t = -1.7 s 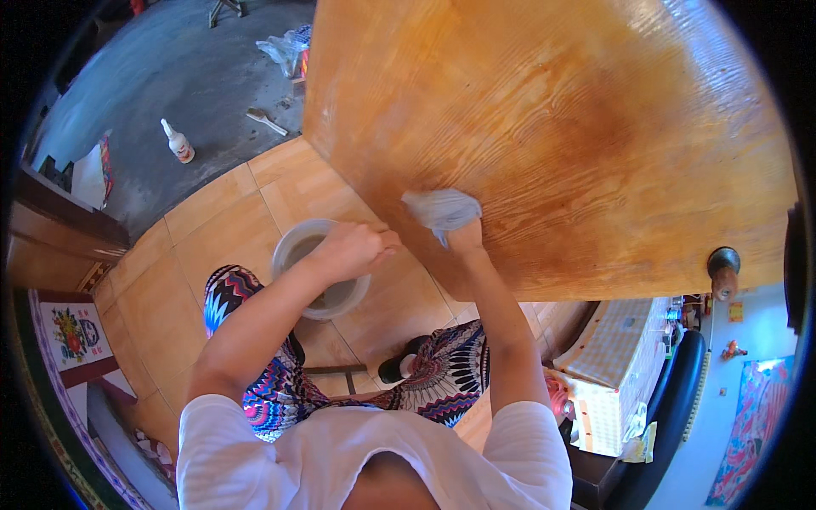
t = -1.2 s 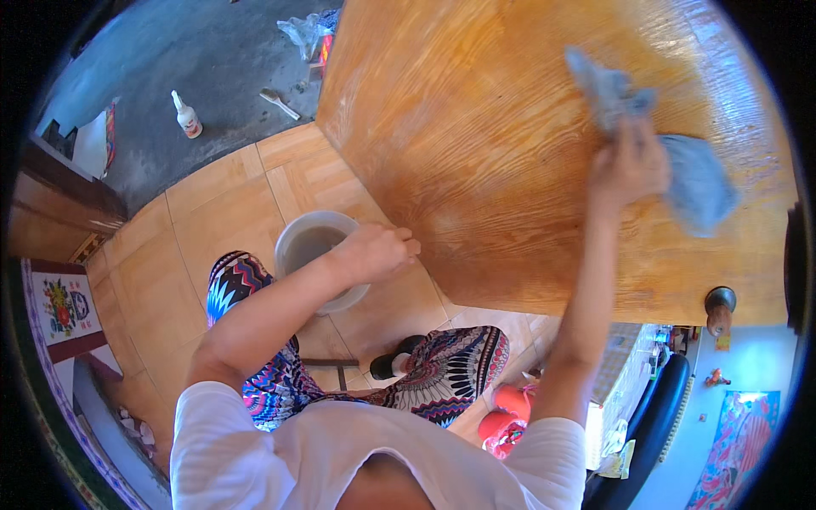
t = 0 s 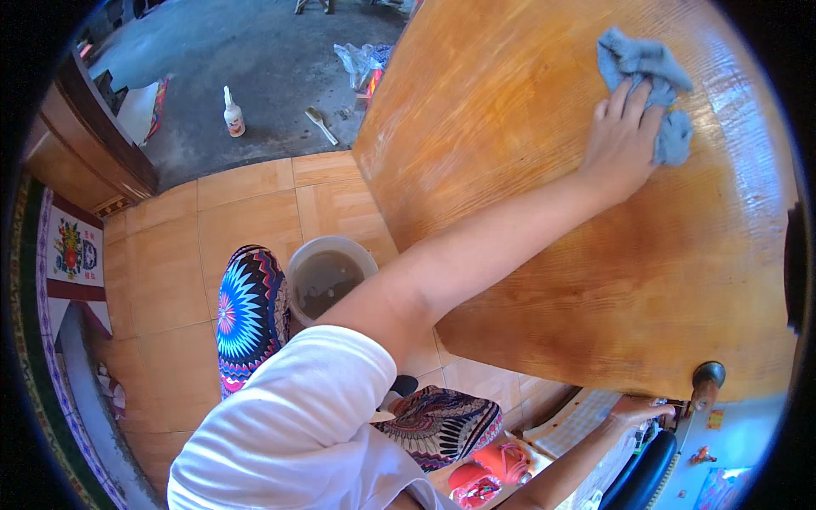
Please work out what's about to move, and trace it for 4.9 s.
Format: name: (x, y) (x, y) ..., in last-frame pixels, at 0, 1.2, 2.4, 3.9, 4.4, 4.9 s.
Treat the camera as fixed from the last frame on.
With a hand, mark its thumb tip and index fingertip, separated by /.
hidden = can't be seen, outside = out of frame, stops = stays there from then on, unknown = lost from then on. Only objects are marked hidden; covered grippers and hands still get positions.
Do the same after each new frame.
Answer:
blue-grey cleaning cloth: (646, 84) (408, 200) (557, 72) (386, 112) (489, 184) (417, 112)
wooden door with round knob: (574, 210) (556, 213) (550, 212) hidden hidden hidden
left hand: (658, 158)/(650, 108) (426, 195)/(421, 194) (570, 130)/(561, 86) (395, 118)/(387, 112) (517, 223)/(506, 199) (440, 130)/(427, 120)
right hand: (672, 413)/(671, 380) (666, 424)/(672, 403) (668, 423)/(673, 403) unknown

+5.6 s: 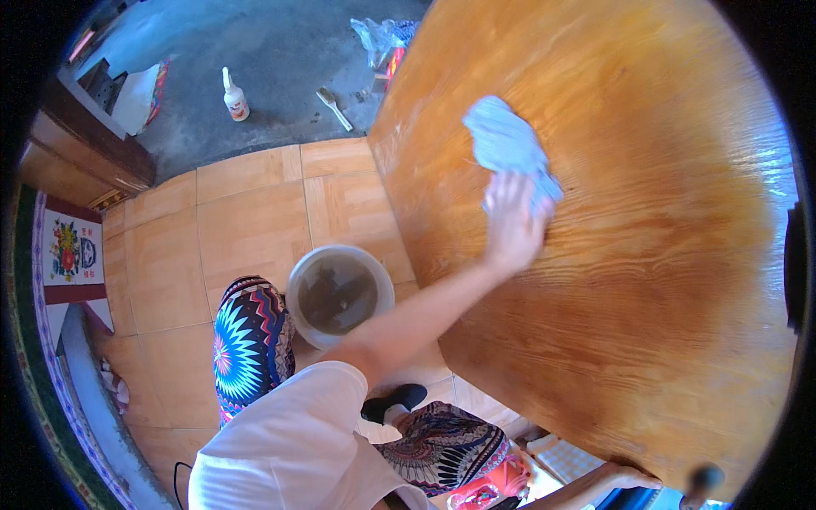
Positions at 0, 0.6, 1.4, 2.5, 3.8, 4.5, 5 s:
blue-grey cleaning cloth: (510, 150) (483, 191) (434, 160) (399, 174) (442, 161) (619, 188) (504, 250)
wooden door with round knob: (587, 242) (576, 242) hidden hidden (562, 251) (579, 282) (616, 270)
left hand: (542, 199)/(520, 165) (513, 223)/(495, 196) (450, 168)/(440, 159) (406, 159)/(396, 163) (454, 181)/(451, 172) (621, 240)/(632, 197) (525, 285)/(525, 259)

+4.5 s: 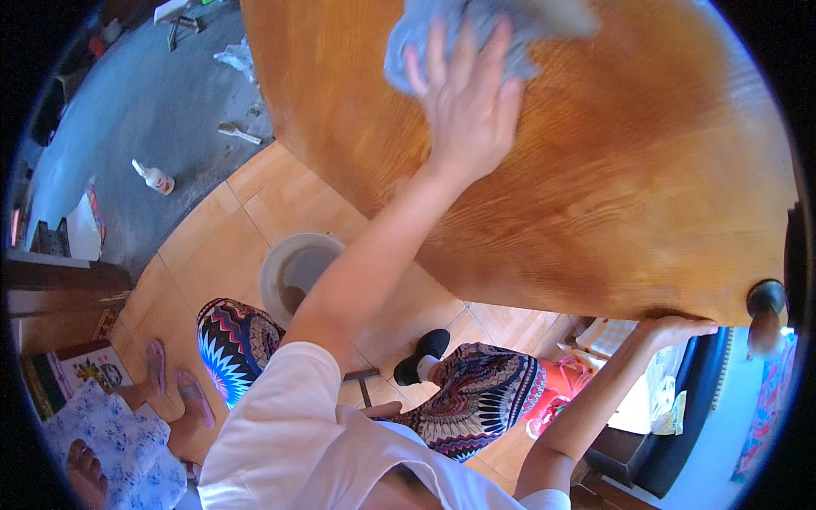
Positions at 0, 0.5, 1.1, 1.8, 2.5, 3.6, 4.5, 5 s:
blue-grey cleaning cloth: (472, 36) (425, 165) (521, 147) hidden hidden outside (498, 46) hidden
wooden door with round knob: (529, 159) (559, 129) (579, 101) (604, 95) (627, 68) (636, 73) (624, 57) (630, 76)
left hand: (512, 85)/(493, 36) (464, 188)/(451, 162) (528, 191)/(554, 176) outside unknown
right hand: (716, 331)/(716, 296) (710, 319)/(707, 295) (706, 320)/(700, 290) (704, 323)/(697, 291) (698, 308)/(691, 275) stops

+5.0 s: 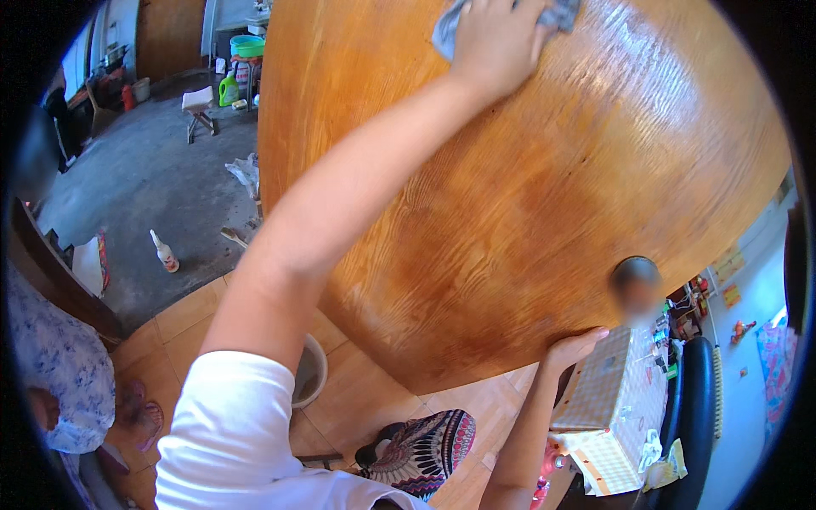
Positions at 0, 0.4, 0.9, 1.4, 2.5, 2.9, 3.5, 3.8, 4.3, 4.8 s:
blue-grey cleaning cloth: (507, 15) (462, 212) (505, 138) (570, 63) (609, 81) (495, 277) (614, 204) (517, 304) (573, 244) (598, 316)
wooden door with round knob: (504, 178) (509, 179) (511, 191) (509, 188) (515, 183) (512, 175) (509, 194) (500, 189) (496, 200) (487, 209)
left hand: (538, 31)/(537, 10) (453, 213)/(470, 194) (503, 182)/(512, 158) (570, 94)/(577, 74) (597, 139)/(618, 111) (479, 276)/(501, 273) (606, 240)/(625, 223) (504, 309)/(519, 305) (565, 297)/(575, 279) (569, 332)/(572, 326)
right hand: (604, 330)/(597, 313) (602, 325)/(600, 311) (603, 333)/(598, 315) (600, 327)/(588, 310) (593, 329)/(572, 328) (589, 324)/(573, 318) (597, 333)/(574, 318) (590, 321)/(570, 313) (594, 338)/(575, 318) (601, 343)/(592, 309)

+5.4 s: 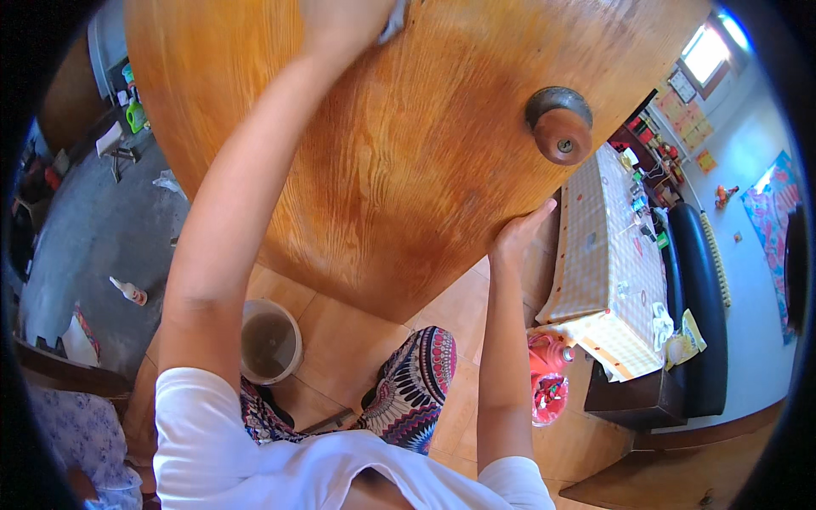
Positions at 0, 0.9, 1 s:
blue-grey cleaning cloth: (393, 18) (458, 118) (454, 134)
left hand: outside (455, 169)/(472, 157) (455, 175)/(471, 164)

